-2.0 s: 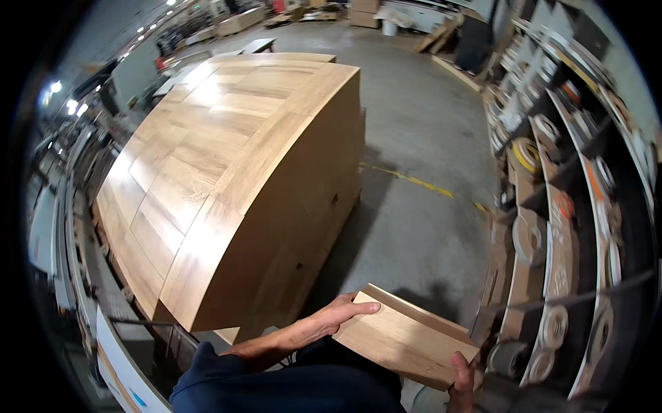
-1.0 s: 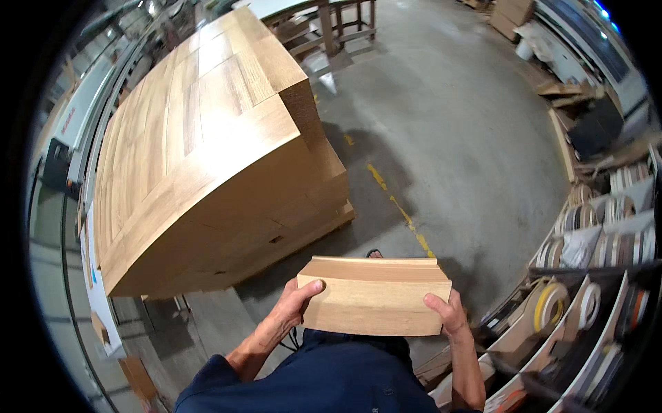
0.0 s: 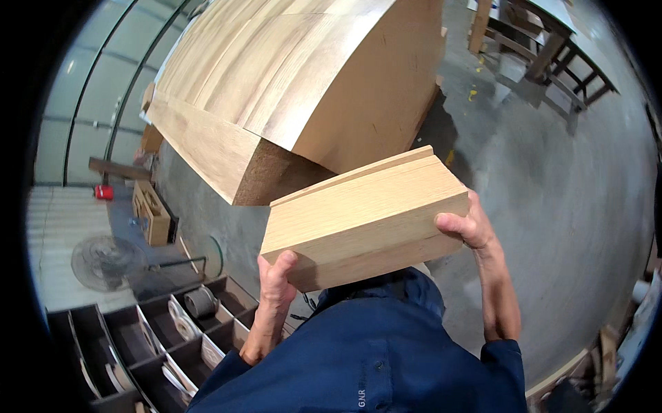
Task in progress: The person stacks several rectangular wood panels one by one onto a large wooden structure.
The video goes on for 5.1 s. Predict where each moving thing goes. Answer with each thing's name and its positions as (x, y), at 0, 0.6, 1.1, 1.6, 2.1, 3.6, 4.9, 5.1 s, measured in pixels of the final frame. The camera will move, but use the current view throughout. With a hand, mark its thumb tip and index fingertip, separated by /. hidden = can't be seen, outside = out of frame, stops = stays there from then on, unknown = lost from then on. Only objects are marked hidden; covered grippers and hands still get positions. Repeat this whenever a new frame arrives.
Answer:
stack of light wood panels: (364, 220) (398, 185) (417, 155) (291, 93) (275, 90) (275, 91) (334, 33) (332, 43)
left hand: (292, 254)/(289, 226) (352, 245)/(324, 232) (392, 214)/(360, 215) (245, 170)/(217, 176) (231, 146)/(214, 148) (245, 143)/(211, 141) (264, 31)/(274, 62) (271, 35)/(275, 69)
right hand: (439, 222)/(432, 174) (468, 146)/(436, 122) (471, 93)/(431, 85) (366, 9)/(327, 2) (325, 35)/(295, 13) (331, 30)/(319, 24) outside outside

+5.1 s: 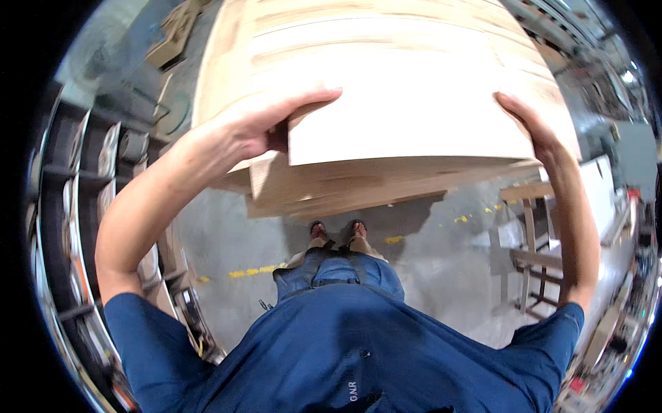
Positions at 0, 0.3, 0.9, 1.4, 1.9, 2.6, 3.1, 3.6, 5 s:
stack of light wood panels: (403, 116) (423, 111) (417, 111) stops
stack of wood-grain panels: (220, 83) (220, 83) (220, 83) (217, 120) (215, 119) (215, 130) (206, 144) (228, 133) (222, 137)
left hand: (347, 92)/(329, 102) (313, 84)/(302, 98) (244, 175)/(214, 129) (250, 170)/(232, 137) (233, 143)/(233, 149) (225, 162)/(234, 149) (216, 137)/(227, 130) (213, 104)/(248, 100) (277, 90)/(316, 85)
right hand: (503, 95)/(489, 105) (526, 100)/(511, 110) (271, 198)/(263, 159) (272, 149)/(256, 121) (269, 143)/(252, 118) (267, 164)/(252, 139) (249, 198)/(245, 155) (242, 200)/(247, 153) (553, 140)/(513, 116)

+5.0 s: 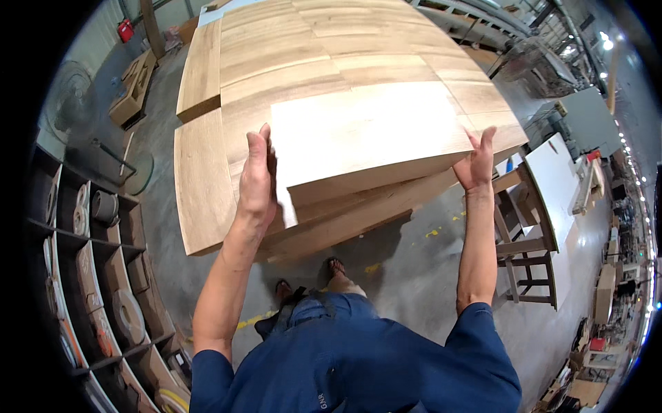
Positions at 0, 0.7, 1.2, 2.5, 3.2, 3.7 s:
stack of light wood panels: (367, 139) (350, 139) (246, 175) (260, 178) (259, 180) (254, 179)
left hand: (250, 136)/(279, 129) (235, 144)/(271, 130) (136, 208)/(164, 184) (212, 250)/(204, 236) (205, 251)/(199, 240) (204, 254)/(198, 243)
right hand: (494, 130)/(454, 122) (471, 117)/(442, 115) (387, 108)/(363, 109) (343, 202)/(346, 189) (342, 202)/(345, 191) (349, 203)/(348, 194)

